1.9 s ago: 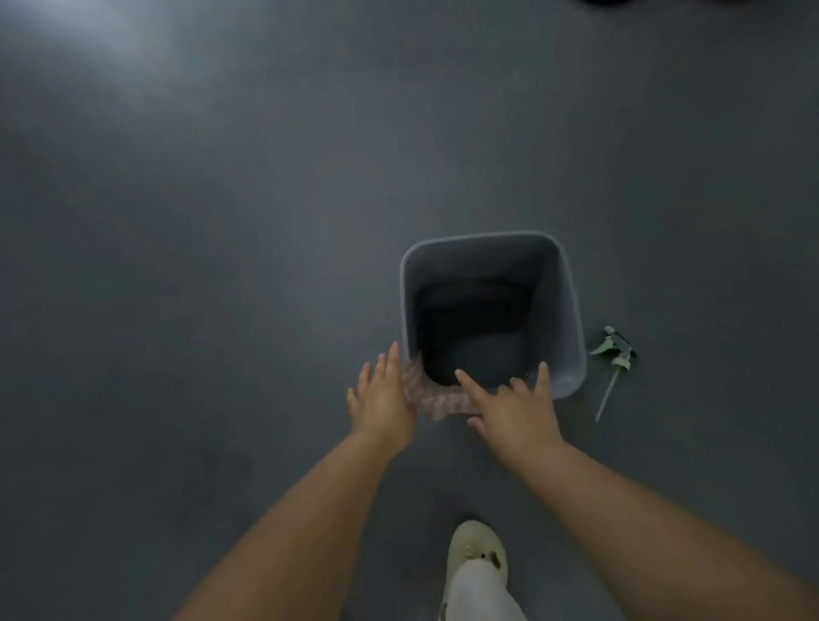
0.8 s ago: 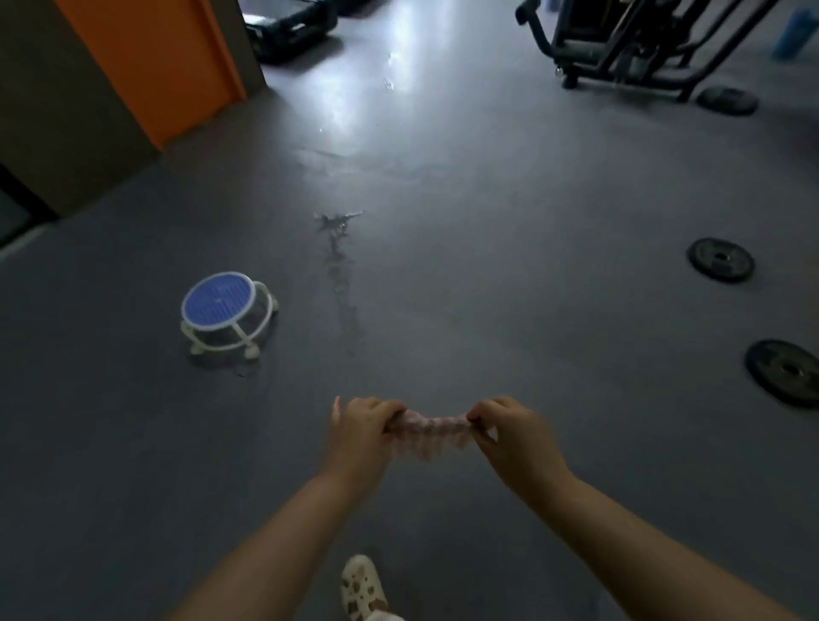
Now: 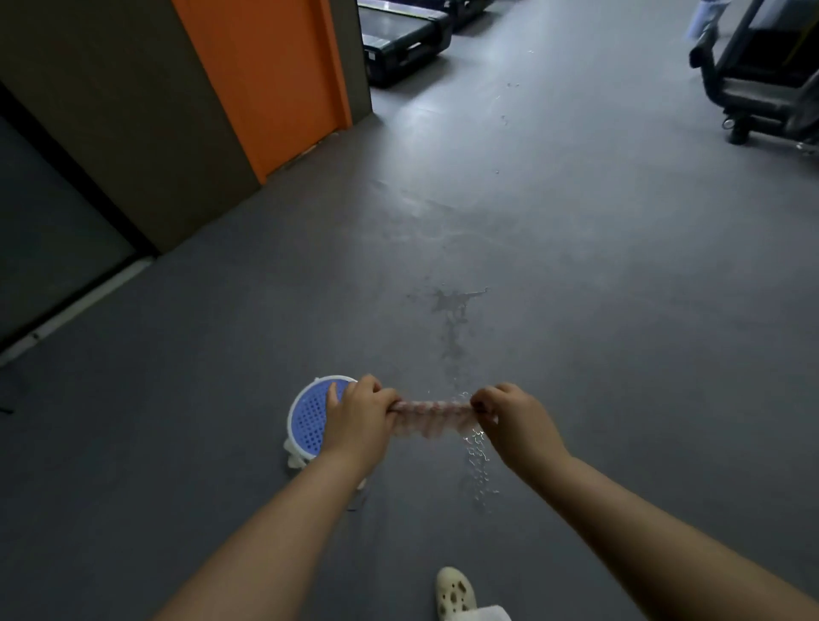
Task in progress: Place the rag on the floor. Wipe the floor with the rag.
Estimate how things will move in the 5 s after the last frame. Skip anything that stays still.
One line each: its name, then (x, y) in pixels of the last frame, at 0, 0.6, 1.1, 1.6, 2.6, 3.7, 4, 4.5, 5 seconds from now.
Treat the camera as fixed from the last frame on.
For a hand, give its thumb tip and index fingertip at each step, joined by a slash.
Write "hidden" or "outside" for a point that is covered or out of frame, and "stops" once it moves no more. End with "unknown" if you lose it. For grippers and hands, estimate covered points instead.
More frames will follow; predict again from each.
pink patterned rag: (433, 417) (370, 266) (390, 226) (402, 265) (394, 305) (394, 285) (396, 272) (379, 281) (381, 283)
left hand: (393, 401)/(399, 396) (349, 247)/(353, 249) (372, 217)/(374, 221) (389, 263)/(391, 256) (382, 303)/(394, 292) (386, 296)/(396, 285) (392, 283)/(399, 272) (367, 292)/(381, 282) (372, 282)/(379, 272)
right hand: (481, 404)/(476, 402) (400, 274)/(402, 270) (410, 225)/(412, 227) (416, 265)/(417, 267) (404, 308)/(407, 306) (392, 294)/(400, 286) (395, 281)/(403, 272) (383, 293)/(386, 293) (387, 284)/(389, 286)

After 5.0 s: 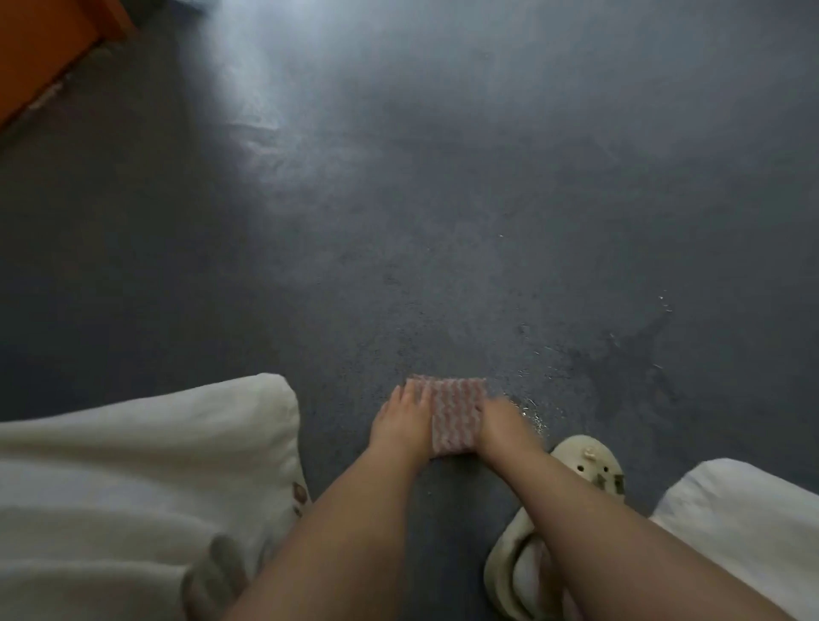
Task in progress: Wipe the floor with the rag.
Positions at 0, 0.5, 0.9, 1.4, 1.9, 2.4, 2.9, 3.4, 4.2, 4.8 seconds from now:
pink patterned rag: (452, 414) (443, 413) (419, 362) (458, 238) (395, 241) (498, 227) (404, 261) (393, 202) (349, 157) (336, 145)
left hand: (429, 427)/(425, 378) (429, 381)/(438, 349) (405, 332)/(410, 328) (373, 291)/(355, 237) (371, 293)/(358, 243) (369, 291)/(358, 241) (351, 287)/(360, 238) (340, 272)/(344, 207) (309, 223)/(298, 178) (326, 232)/(311, 192)
right hand: (480, 416)/(473, 409) (464, 384)/(461, 384) (436, 347)/(437, 346) (428, 257)/(449, 233) (377, 256)/(370, 232) (471, 228)/(486, 211) (390, 286)/(389, 257) (381, 211)/(382, 184) (337, 165)/(339, 149) (321, 154)/(324, 139)

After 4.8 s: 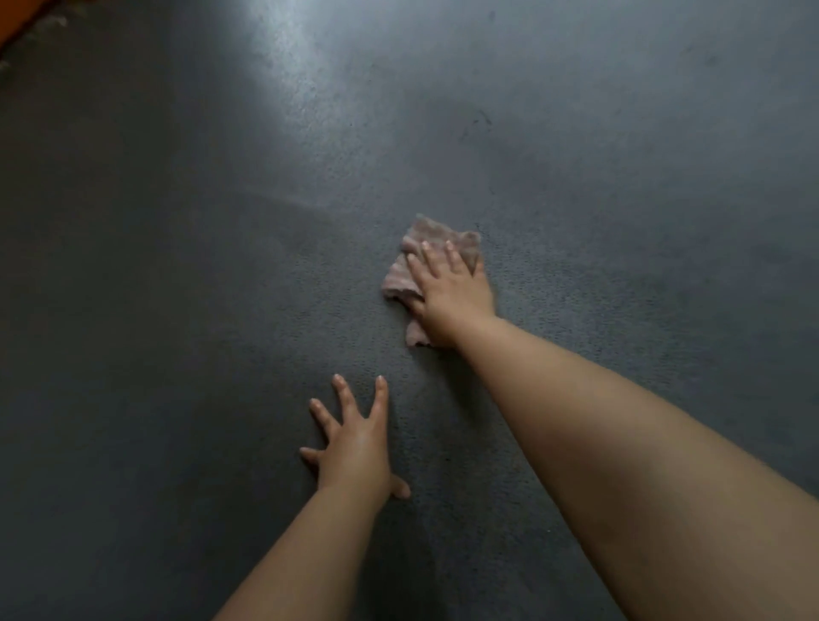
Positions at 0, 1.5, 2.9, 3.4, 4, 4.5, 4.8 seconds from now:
pink patterned rag: (433, 269) (639, 304) (439, 278) (467, 299) (409, 437) (523, 453) (635, 486)
left hand: (408, 486)/(380, 373) (412, 488)/(382, 372) (396, 520)/(327, 412) (394, 518)/(323, 411) (364, 556)/(308, 478) (489, 620)/(434, 486) outside/(433, 482)
right hand: (403, 290)/(410, 249) (589, 301)/(624, 274) (403, 297)/(413, 258) (420, 317)/(437, 275) (387, 494)/(380, 442) (476, 498)/(478, 440) (608, 529)/(593, 470)

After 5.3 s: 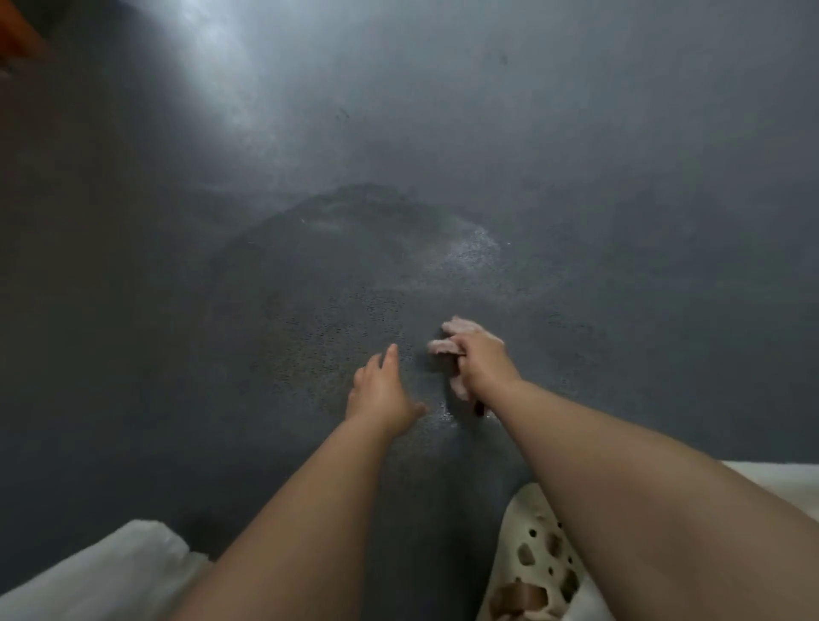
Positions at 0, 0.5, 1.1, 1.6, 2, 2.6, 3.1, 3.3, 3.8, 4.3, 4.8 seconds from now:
pink patterned rag: (463, 355) (460, 364) (492, 342) (501, 336) (579, 284) (526, 236) (525, 317) (574, 321) (493, 360) (514, 384) (564, 305)
left hand: (421, 401)/(388, 342) (463, 377)/(471, 384) (438, 356)/(415, 344) (447, 337)/(427, 289) (471, 354)/(435, 282) (469, 355)/(434, 285) (470, 351)/(434, 284) (471, 352)/(440, 290) (424, 360)/(406, 320) (491, 381)/(480, 385) (521, 337)/(510, 334)
right hand: (468, 346)/(453, 339) (465, 345)/(447, 329) (539, 352)/(545, 353) (458, 331)/(479, 300) (544, 260)/(585, 252) (482, 232)/(505, 204) (476, 327)/(483, 296) (538, 339)/(533, 304) (455, 402)/(444, 370) (529, 402)/(530, 415) (585, 330)/(595, 319)

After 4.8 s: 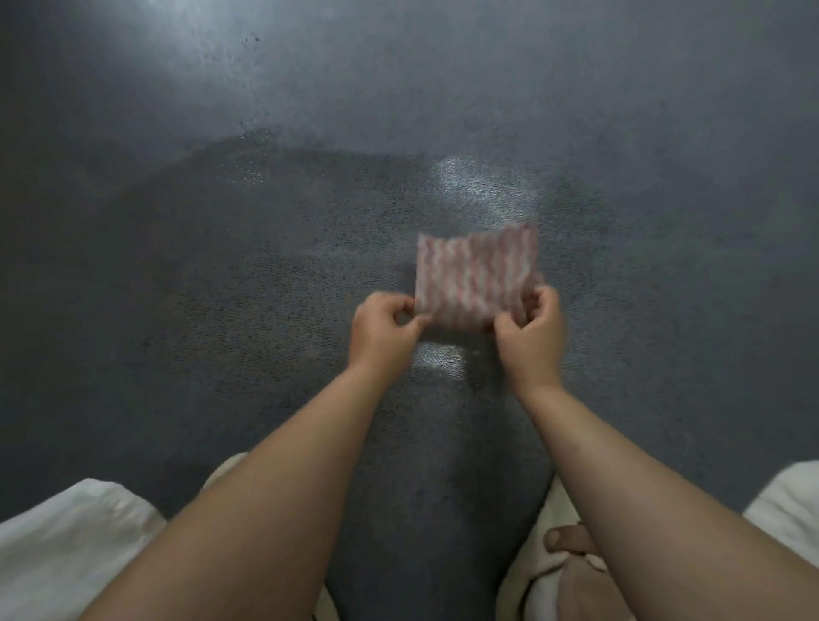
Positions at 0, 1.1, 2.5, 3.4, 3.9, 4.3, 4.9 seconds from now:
pink patterned rag: (476, 278) (506, 213) (446, 370) (489, 320) (490, 384) (495, 392) (487, 365)
left hand: (427, 316)/(417, 311) (492, 350)/(456, 271) (392, 409)/(344, 343) (324, 419)/(291, 360) (466, 453)/(430, 362) (486, 434)/(482, 363) (531, 355)/(490, 323)
right hand: (496, 308)/(509, 294) (468, 231)/(462, 205) (421, 410)/(411, 379) (445, 341)/(464, 303) (474, 450)/(462, 409) (565, 466)/(563, 416) (661, 391)/(667, 352)

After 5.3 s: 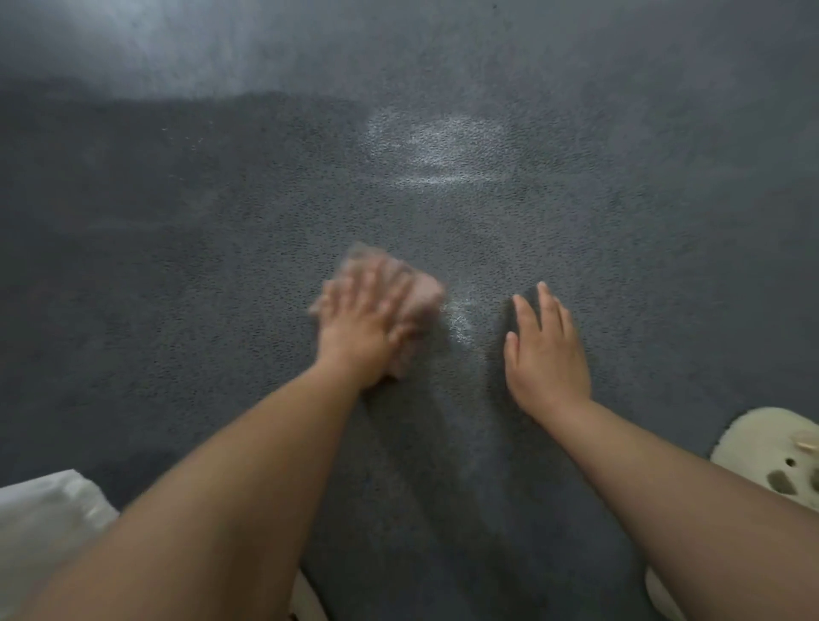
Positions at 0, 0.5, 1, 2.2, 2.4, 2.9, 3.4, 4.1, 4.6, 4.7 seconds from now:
pink patterned rag: (380, 305) (493, 331) (597, 208) (493, 112) (635, 124) (417, 168) (508, 135) (554, 205) (790, 202) (709, 179)
left hand: (409, 315)/(401, 265) (510, 333)/(513, 283) (460, 328)/(415, 227) (462, 306)/(404, 220) (463, 304)/(404, 220) (455, 292)/(401, 226) (462, 306)/(403, 220) (547, 333)/(507, 238) stops
right hand: (510, 327)/(520, 289) (532, 306)/(536, 280) (547, 210)/(570, 169) (457, 120)/(461, 80) (591, 117)/(615, 86) (376, 188)/(363, 152) (470, 146)/(469, 108) (515, 220)/(513, 180) (749, 173)/(779, 155) (664, 161)/(692, 130)

